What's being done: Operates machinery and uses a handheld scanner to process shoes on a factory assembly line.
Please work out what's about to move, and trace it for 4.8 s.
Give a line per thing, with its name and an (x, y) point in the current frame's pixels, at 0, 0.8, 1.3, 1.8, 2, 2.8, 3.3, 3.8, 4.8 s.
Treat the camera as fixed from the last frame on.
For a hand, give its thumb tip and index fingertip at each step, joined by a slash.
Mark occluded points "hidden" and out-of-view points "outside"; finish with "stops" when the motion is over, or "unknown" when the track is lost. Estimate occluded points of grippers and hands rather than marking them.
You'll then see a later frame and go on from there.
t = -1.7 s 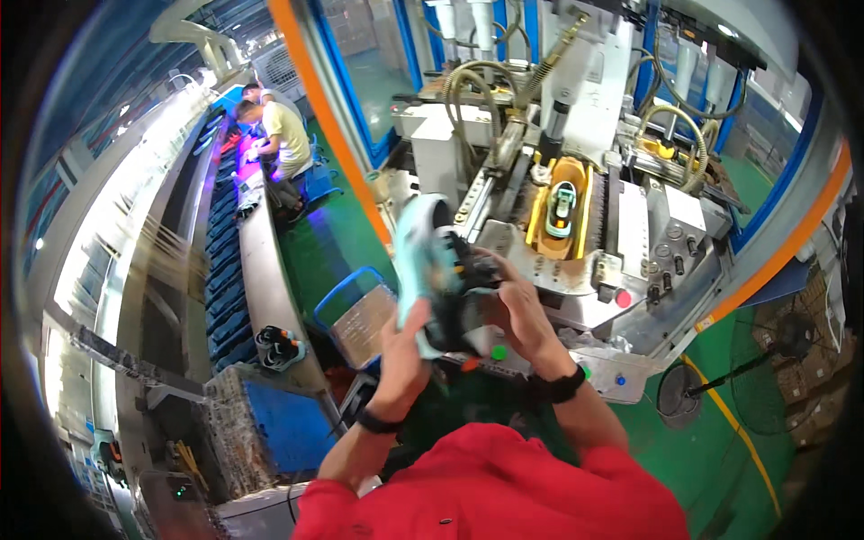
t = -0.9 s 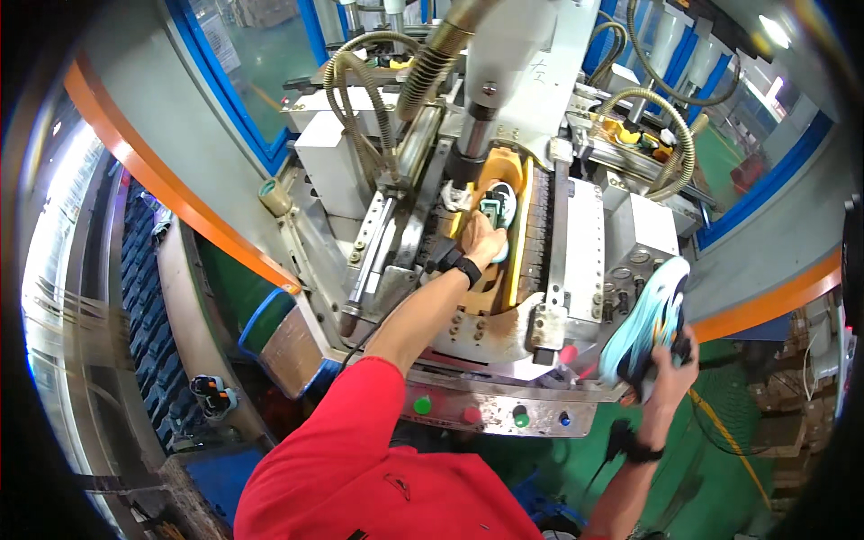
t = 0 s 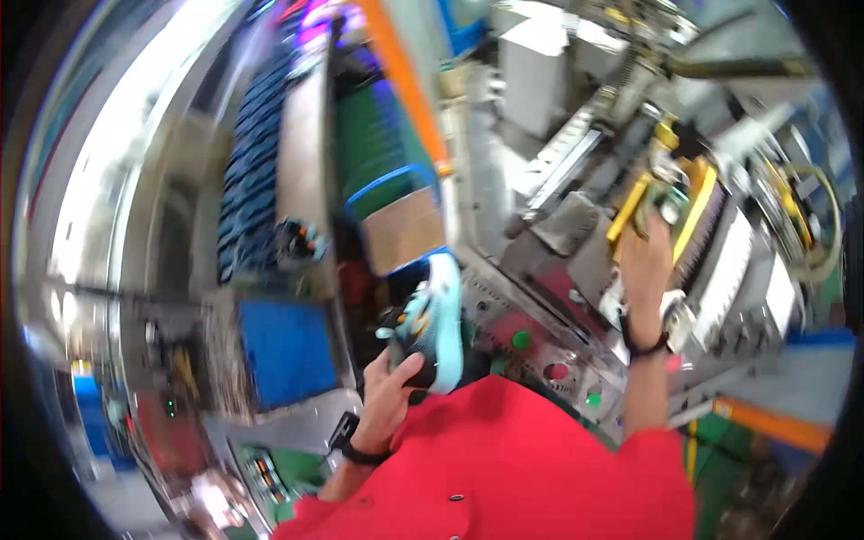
black and turquoise sneaker: (429, 324) (329, 459) (298, 478) (299, 486) (307, 486) hidden hidden hidden hidden
black and turquoise sneaker: hidden (128, 397) (128, 397) (125, 397) (112, 393) (466, 376) (690, 420) (743, 405) (670, 213)
black and turquoise sneaker: hidden hidden hidden hidden hidden hidden (707, 254) (684, 207) (464, 323)
left hand: (422, 355)/(426, 338) (354, 446)/(362, 445) (328, 462)/(325, 473) (330, 474)/(327, 485) (334, 482)/(330, 496) (436, 380)/(479, 375) (692, 301)/(671, 298) (676, 221)/(666, 206) (450, 358)/(453, 336)
right hand: (632, 236)/(644, 220) (293, 283)/(290, 277) (108, 361)/(97, 345) (122, 383)/(113, 369) (103, 383)/(85, 373) (515, 422)/(530, 362) (682, 451)/(706, 438) (742, 430)/(763, 424) (555, 297)/(553, 291)

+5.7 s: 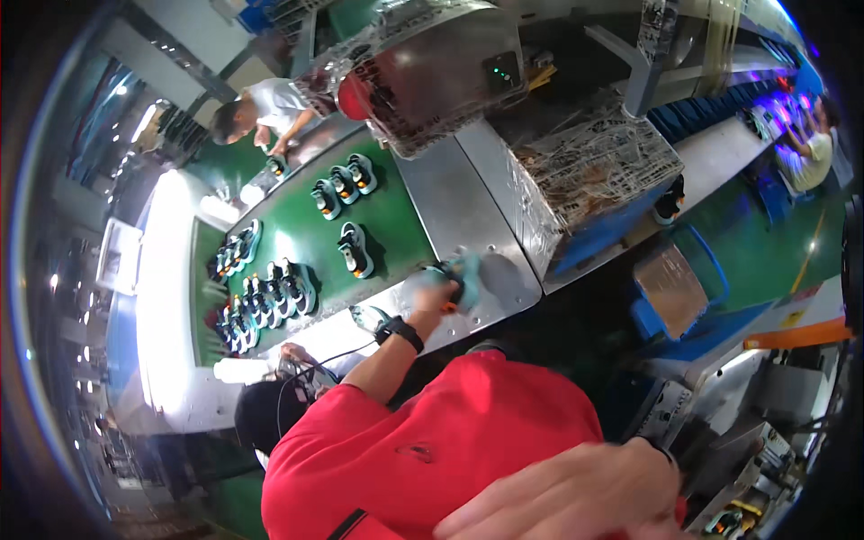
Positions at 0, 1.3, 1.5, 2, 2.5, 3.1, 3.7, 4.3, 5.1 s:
black and turquoise sneaker: (454, 283) (380, 232) stops
left hand: (455, 282)/(451, 285) (607, 205)/(603, 161) (595, 204)/(593, 166) (588, 203)/(587, 174) (583, 203)/(586, 174) (585, 197)/(589, 171) (586, 194)/(589, 170) (593, 200)/(595, 177) outside
right hand: outside/(528, 528) (799, 299)/(777, 224) (842, 280)/(794, 316) (846, 281)/(815, 311) (817, 150)/(829, 156) (838, 249)/(836, 235) (824, 314)/(813, 334) (779, 281)/(749, 234) (646, 131)/(635, 112)

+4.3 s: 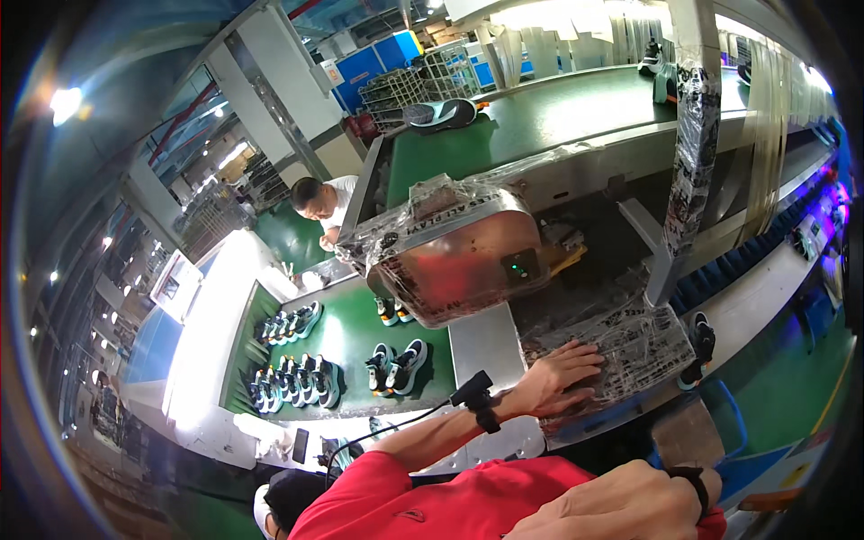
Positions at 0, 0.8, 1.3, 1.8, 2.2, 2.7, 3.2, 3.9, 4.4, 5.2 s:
black and turquoise sneaker: (440, 115) (440, 115) (440, 115) (432, 118) (498, 98) (623, 358) (622, 366) (603, 335) outside hidden
left hand: (594, 392)/(604, 369) (425, 139)/(413, 114) (442, 113)/(430, 87) (426, 125)/(407, 114) (447, 131)/(450, 81) (572, 368)/(595, 307) (597, 376)/(600, 312) (592, 357)/(584, 295) outside unknown
right hand: outside (633, 363)/(633, 337) (623, 358)/(629, 348) (620, 360)/(625, 348) (614, 352)/(634, 331) (620, 387)/(650, 345) (647, 348)/(727, 231) (609, 359)/(632, 325) unknown

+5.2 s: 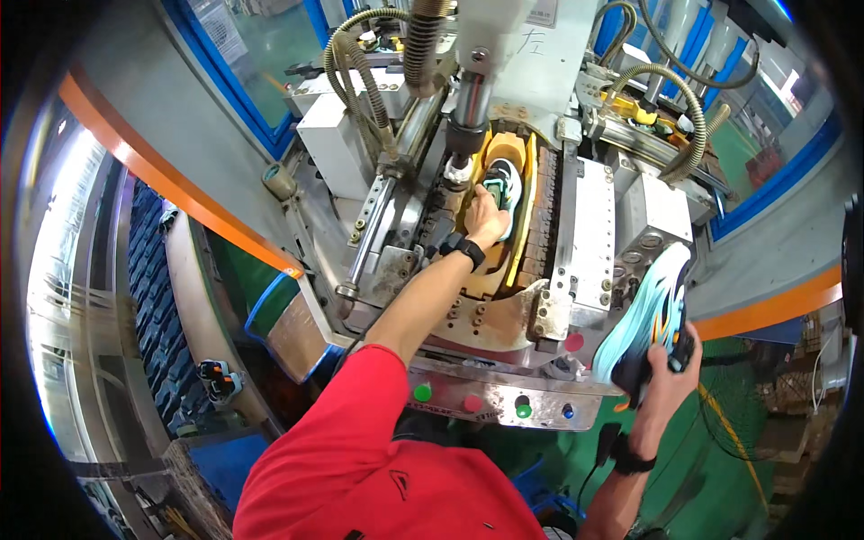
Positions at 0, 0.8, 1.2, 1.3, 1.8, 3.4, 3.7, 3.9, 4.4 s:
black and turquoise sneaker: (648, 327) (500, 210) (469, 221) (469, 221) hidden hidden hidden hidden hidden
black and turquoise sneaker: (499, 196) (304, 371) (338, 412) (348, 426) (349, 520) outside stops
left hand: (501, 211)/(478, 189) (298, 416)/(295, 387) (336, 440)/(334, 420) (347, 456)/(344, 437) (355, 526)/(361, 521) outside outside outside/(220, 529) (359, 435)/(359, 390)
right hand: (659, 344)/(684, 318) (497, 191)/(517, 176) (410, 363)/(406, 357) (412, 365)/(407, 359) (308, 371)/(302, 364) unknown

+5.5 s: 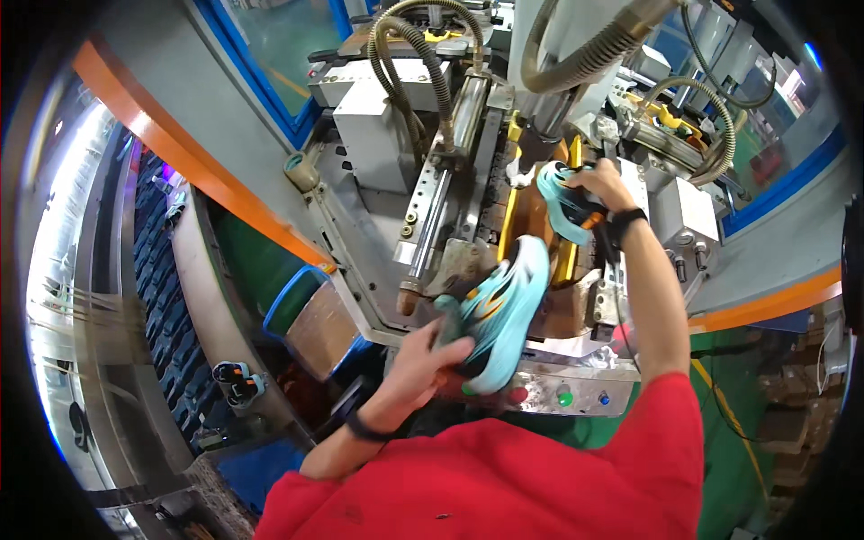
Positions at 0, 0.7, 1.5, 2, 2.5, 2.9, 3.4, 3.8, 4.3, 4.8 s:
black and turquoise sneaker: (570, 201) (545, 202) (545, 202) (545, 202) hidden hidden hidden hidden hidden hidden
black and turquoise sneaker: (495, 313) (369, 414) (391, 430) (370, 499) outside outside outside outside stops
left hand: (470, 341)/(472, 319) (352, 444)/(353, 433) (380, 451)/(378, 435) (384, 495)/(376, 477) outside outside outside outside outside (414, 457)/(414, 421)
right hand: (575, 180)/(590, 176) (445, 368)/(442, 358) (589, 19)/(597, 5) (591, 23)/(597, 23) unknown

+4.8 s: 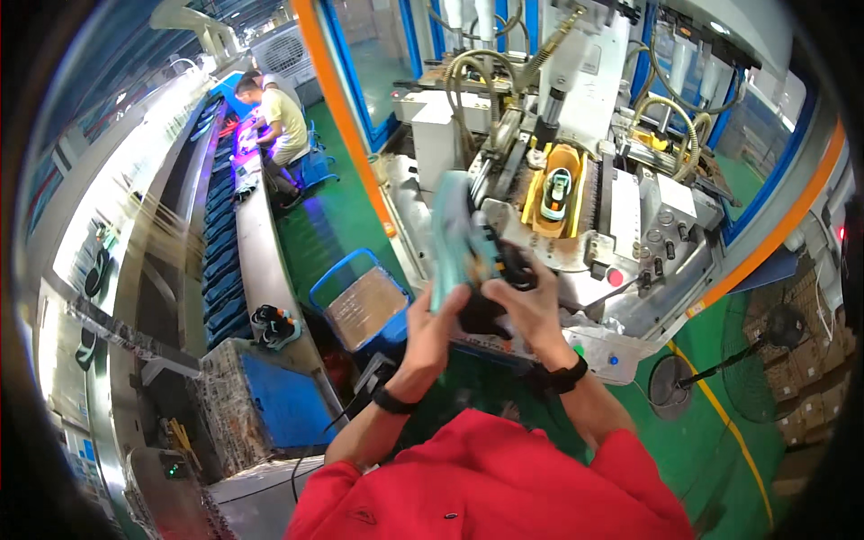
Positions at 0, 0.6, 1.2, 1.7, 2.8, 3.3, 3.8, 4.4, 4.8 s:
black and turquoise sneaker: (470, 252) (675, 277) (570, 192) (557, 170) (557, 170) (557, 170) hidden hidden hidden
black and turquoise sneaker: (555, 194) (560, 185) (513, 203) (395, 290) (432, 300) (409, 351) (374, 519) outside outside
black and turquoise sneaker: (93, 323) (93, 323) (93, 323) (93, 323) (93, 323) (93, 323) (93, 323) (90, 399) (96, 428)
left hand: (458, 290)/(460, 276) (565, 202)/(541, 192) (496, 246)/(495, 245) (377, 326)/(380, 324) (418, 326)/(420, 323) (415, 378)/(407, 371) (379, 516)/(384, 518) outside outside
right hand: (487, 287)/(503, 245) (681, 293)/(695, 276) (574, 179)/(590, 178) (536, 210)/(542, 199) (571, 58)/(582, 49) unknown

